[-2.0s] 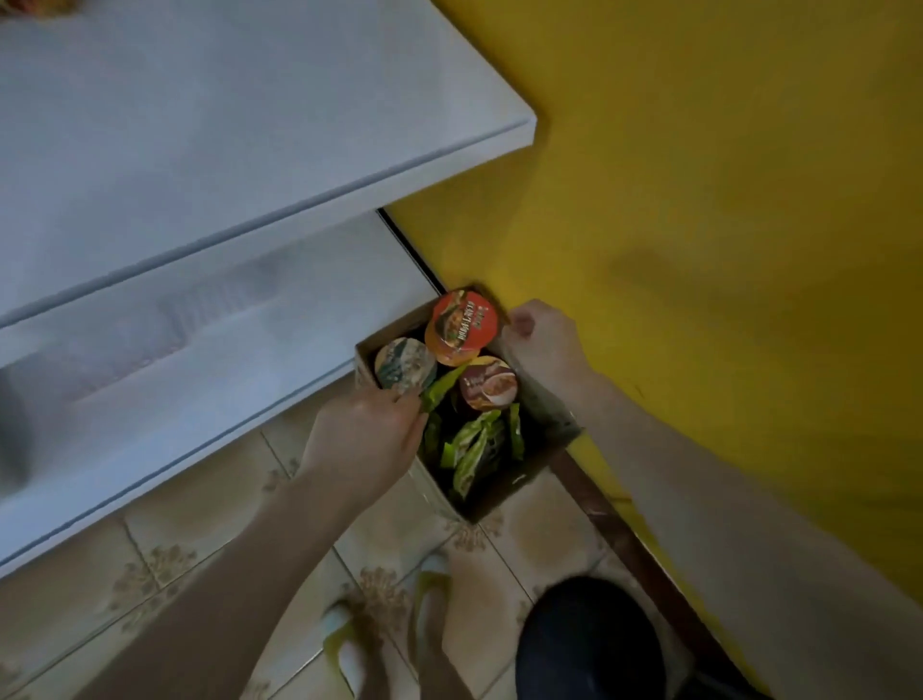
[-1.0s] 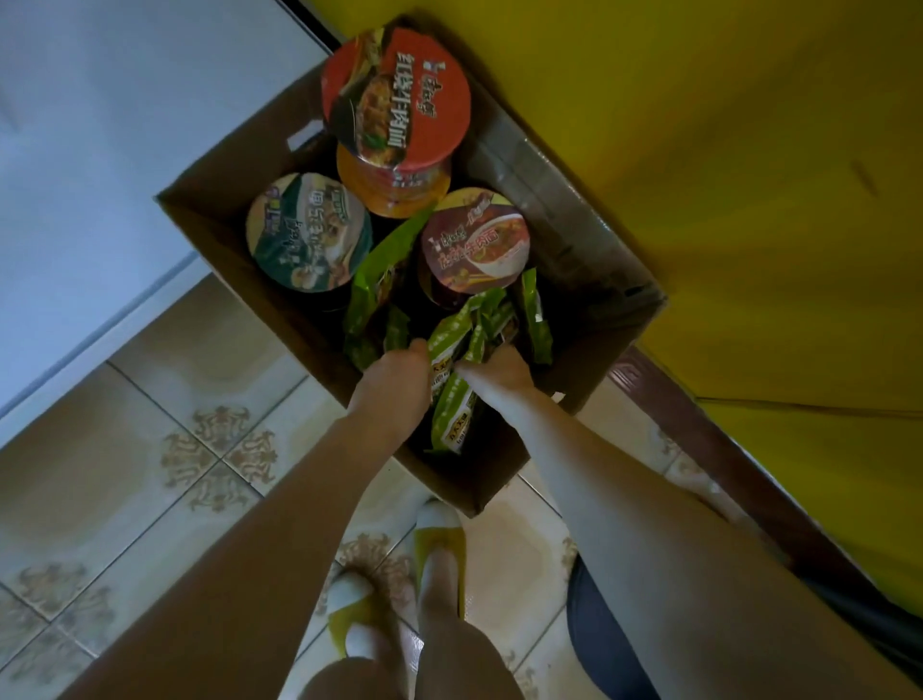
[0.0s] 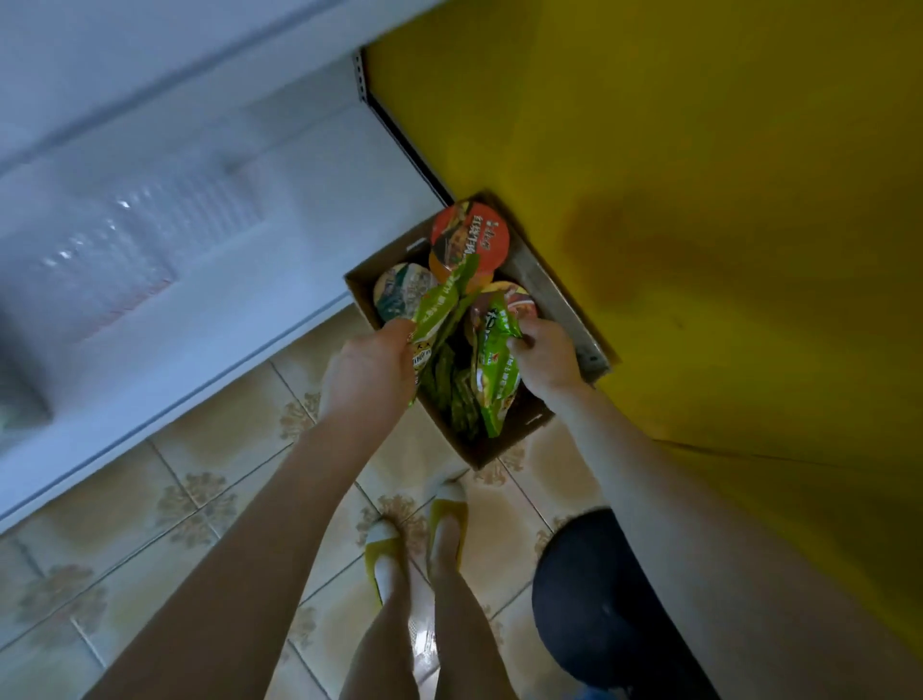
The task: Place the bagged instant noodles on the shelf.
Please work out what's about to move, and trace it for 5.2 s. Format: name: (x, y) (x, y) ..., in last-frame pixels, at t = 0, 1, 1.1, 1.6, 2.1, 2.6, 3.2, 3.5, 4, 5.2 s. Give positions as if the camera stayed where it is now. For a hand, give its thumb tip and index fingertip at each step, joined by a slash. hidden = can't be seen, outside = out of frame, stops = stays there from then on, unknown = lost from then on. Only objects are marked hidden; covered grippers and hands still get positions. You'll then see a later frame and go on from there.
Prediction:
green instant noodle packet: (495, 367) outside outside outside outside outside outside outside outside outside
green instant noodle packet: (438, 310) hidden hidden hidden hidden hidden hidden outside outside outside
right hand: (509, 335)/(512, 339) outside outside outside outside outside outside outside outside outside

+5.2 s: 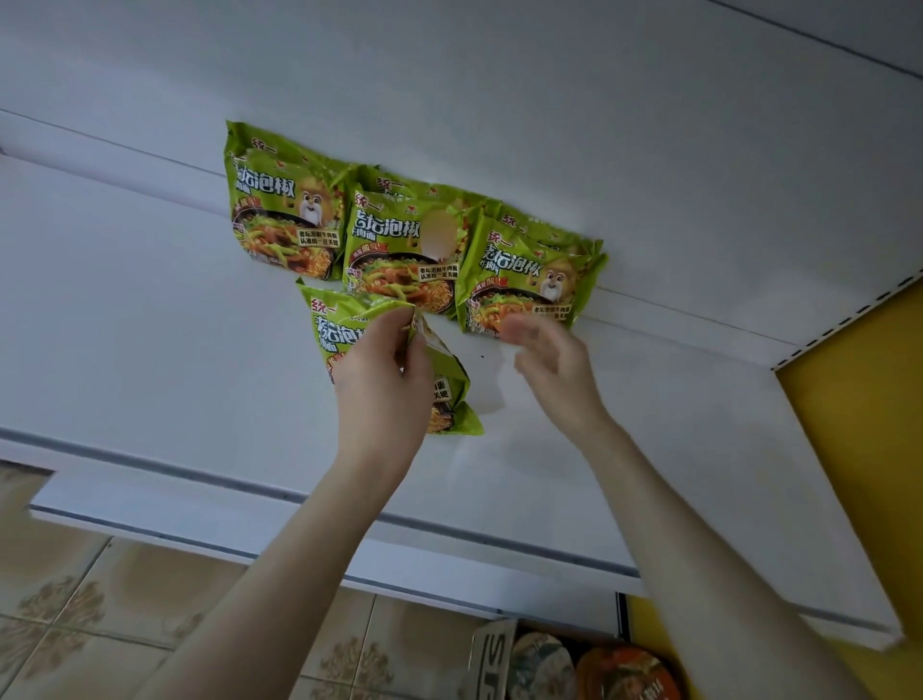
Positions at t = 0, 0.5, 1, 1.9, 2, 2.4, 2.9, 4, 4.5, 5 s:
green instant noodle packet: (397, 357) (369, 332) (267, 320) (269, 226) (273, 226) (277, 224) (278, 225) (277, 228) (277, 228) hidden
left hand: (411, 326)/(415, 300) (320, 308)/(308, 284) (181, 345)/(161, 317) (215, 355)/(195, 350) (214, 354)/(195, 348) (214, 355)/(195, 346) (215, 356)/(194, 347) (216, 365)/(210, 373) (381, 535)/(360, 562) outside
right hand: (511, 356)/(500, 320) (412, 357)/(411, 332) (303, 343)/(314, 303) (289, 232)/(307, 236) (297, 228)/(315, 235) (301, 228)/(325, 235) (312, 240)/(332, 240) (343, 283)/(348, 287) (454, 389)/(455, 392) (746, 672)/(733, 672)

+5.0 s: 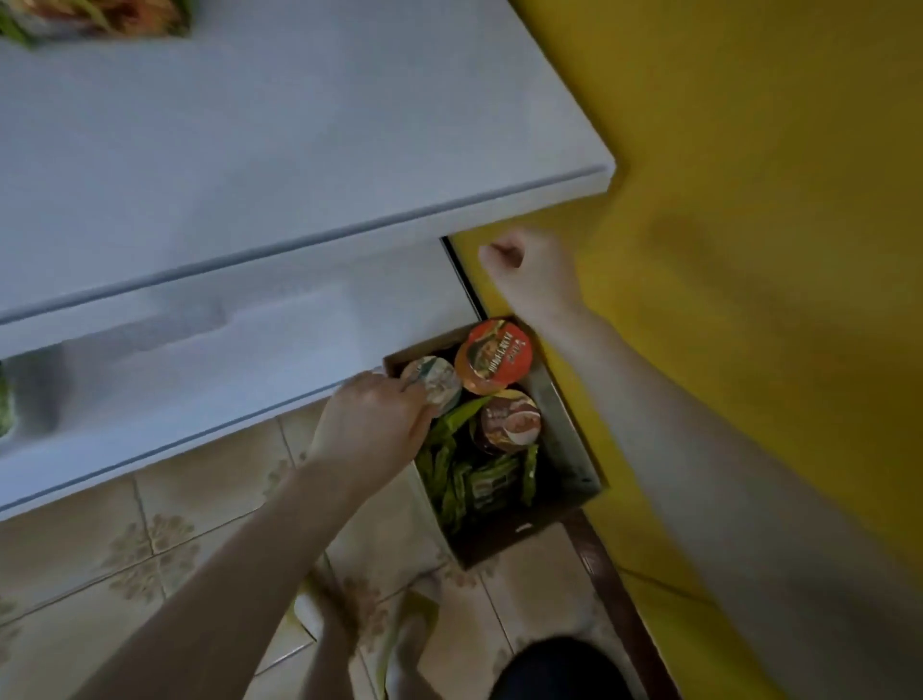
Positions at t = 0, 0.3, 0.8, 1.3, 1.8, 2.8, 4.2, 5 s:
green instant noodle packet: (529, 473) (529, 473) (529, 473) (530, 457) (537, 457) (580, 481) outside outside
green instant noodle packet: (459, 419) (459, 419) (459, 419) (471, 407) (474, 408) (478, 437) hidden outside
left hand: (423, 406)/(398, 427) (459, 471)/(451, 471) (477, 445)/(464, 434) (464, 428)/(462, 398) (460, 427)/(461, 413) (478, 459)/(456, 412) unknown
right hand: (485, 245)/(483, 256) (594, 363)/(594, 372) (554, 460)/(551, 472) (518, 453)/(538, 456) (540, 464)/(541, 462) (594, 442)/(583, 446) outside outside

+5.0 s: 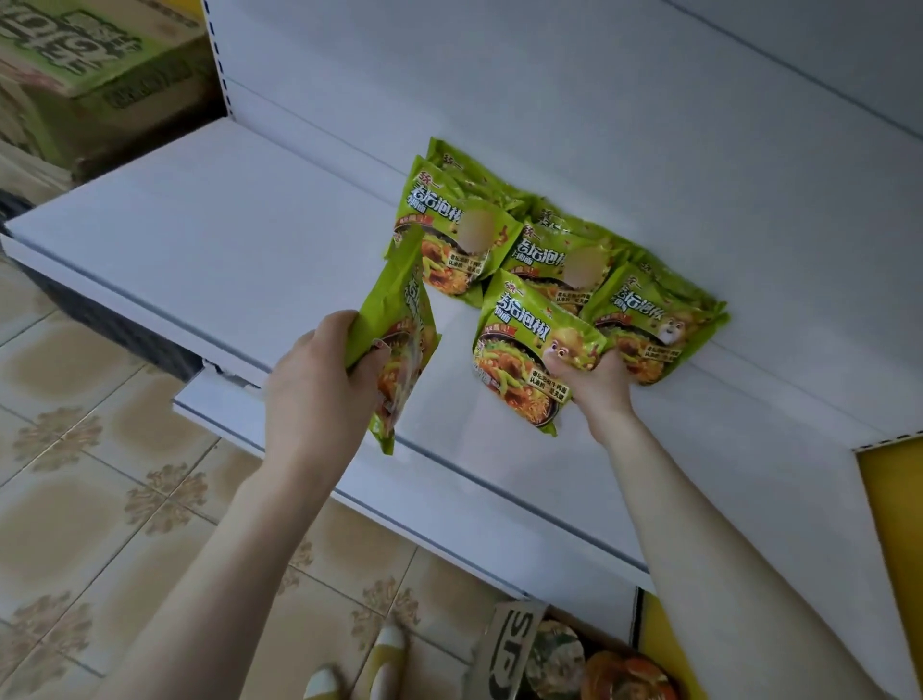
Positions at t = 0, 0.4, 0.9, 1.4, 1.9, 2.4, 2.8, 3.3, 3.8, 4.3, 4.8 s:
green instant noodle packet: (532, 352) (546, 316) (533, 298) (536, 294) (532, 286) stops
green instant noodle packet: (395, 339) (439, 350) (443, 353) (452, 356) (499, 350) (566, 374) (638, 353) (634, 342) (637, 336) (628, 348) (628, 348)
left hand: (376, 333)/(358, 306) (421, 346)/(402, 316) (422, 347)/(405, 321) (426, 353)/(412, 324) (457, 360)/(459, 345) (528, 385)/(495, 349) (559, 440)/(538, 400) (567, 445)/(539, 403) (565, 445)/(535, 407) (572, 472)/(551, 472) outside
right hand: (535, 348)/(566, 340) (566, 318)/(590, 316) (559, 294)/(583, 298) (560, 296)/(579, 314) (546, 326)/(543, 322) (615, 369)/(621, 360) (687, 353)/(686, 344) (656, 354)/(710, 335) (622, 368)/(674, 362) (653, 401)/(646, 410) (742, 624)/(722, 634)

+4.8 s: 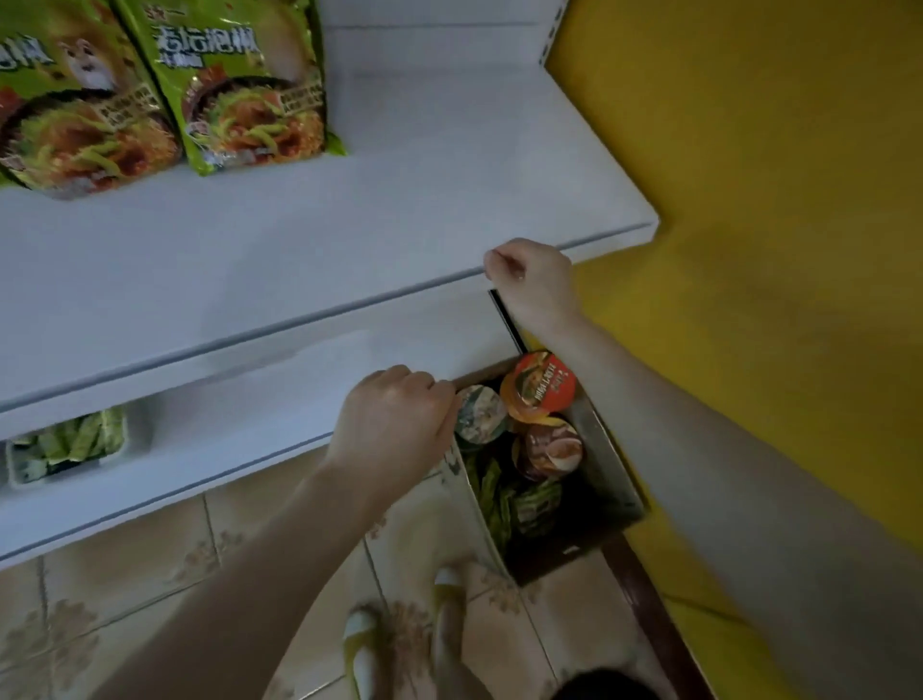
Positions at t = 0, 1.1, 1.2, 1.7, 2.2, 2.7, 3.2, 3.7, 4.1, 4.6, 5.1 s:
green instant noodle packet: (535, 507) (535, 507) (535, 507) (528, 510) (545, 520) (559, 512) (540, 452) (295, 400) outside outside outside
green instant noodle packet: hidden (524, 509) (524, 509) (508, 513) (518, 501) (529, 484) (515, 432) (59, 475) outside outside outside
left hand: (442, 395)/(420, 430) (526, 495)/(515, 500) (517, 493)/(509, 497) (504, 493)/(500, 492) (510, 494)/(508, 496) (523, 478)/(517, 477) (470, 436)/(465, 428) (3, 447)/outside outside outside outside
right hand: (491, 255)/(489, 277) (564, 505)/(558, 510) (551, 504)/(544, 506) (536, 503)/(530, 489) (555, 511)/(548, 510) (577, 496)/(574, 492) (568, 441)/(567, 435) (326, 362)/(327, 365) outside outside outside

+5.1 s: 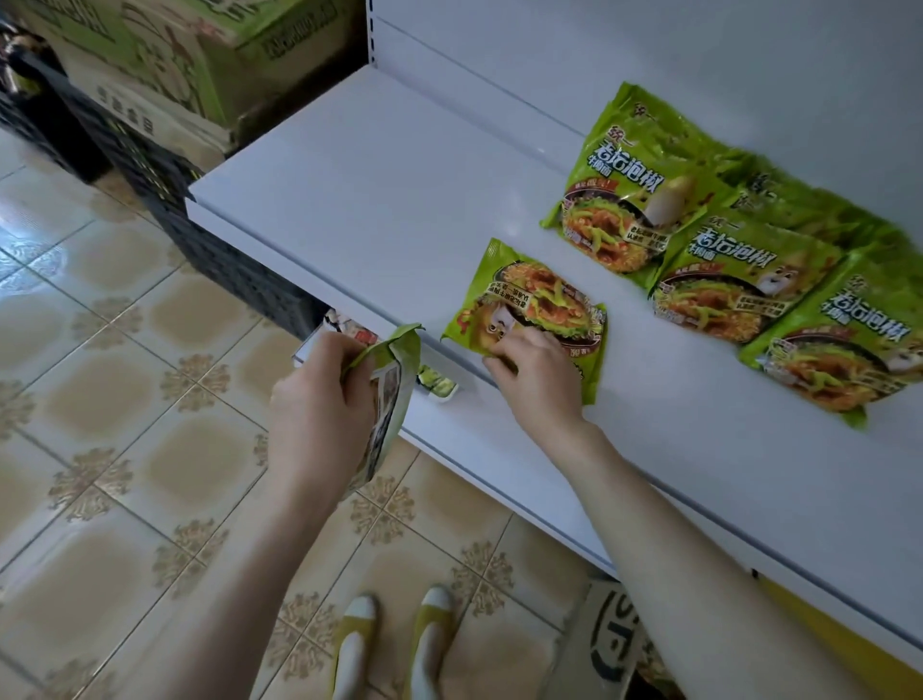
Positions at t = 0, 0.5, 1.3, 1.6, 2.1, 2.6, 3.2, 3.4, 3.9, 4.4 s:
green instant noodle packet: (531, 318) (524, 328) (565, 256) (598, 225) (615, 223) stops
green instant noodle packet: (384, 401) (394, 406) (390, 393) (398, 390) (407, 390) (406, 388) (425, 397) (465, 390) (745, 436) (752, 489)
left hand: (356, 348)/(358, 350) (364, 359)/(368, 362) (356, 360)/(357, 362) (366, 355)/(369, 356) (378, 345)/(382, 346) (376, 341)/(387, 342) (386, 331)/(390, 332) (417, 288)/(418, 294) (685, 417)/(721, 404) (698, 477)/(649, 410)
right hand: (491, 351)/(493, 349) (489, 313)/(469, 271) (622, 221)/(635, 231) (651, 223)/(653, 236) (633, 251)/(661, 249) (637, 249)/(659, 260) (642, 273)/(643, 270) (650, 276)/(641, 280) (761, 307)/(671, 351) (774, 426)/(787, 388)

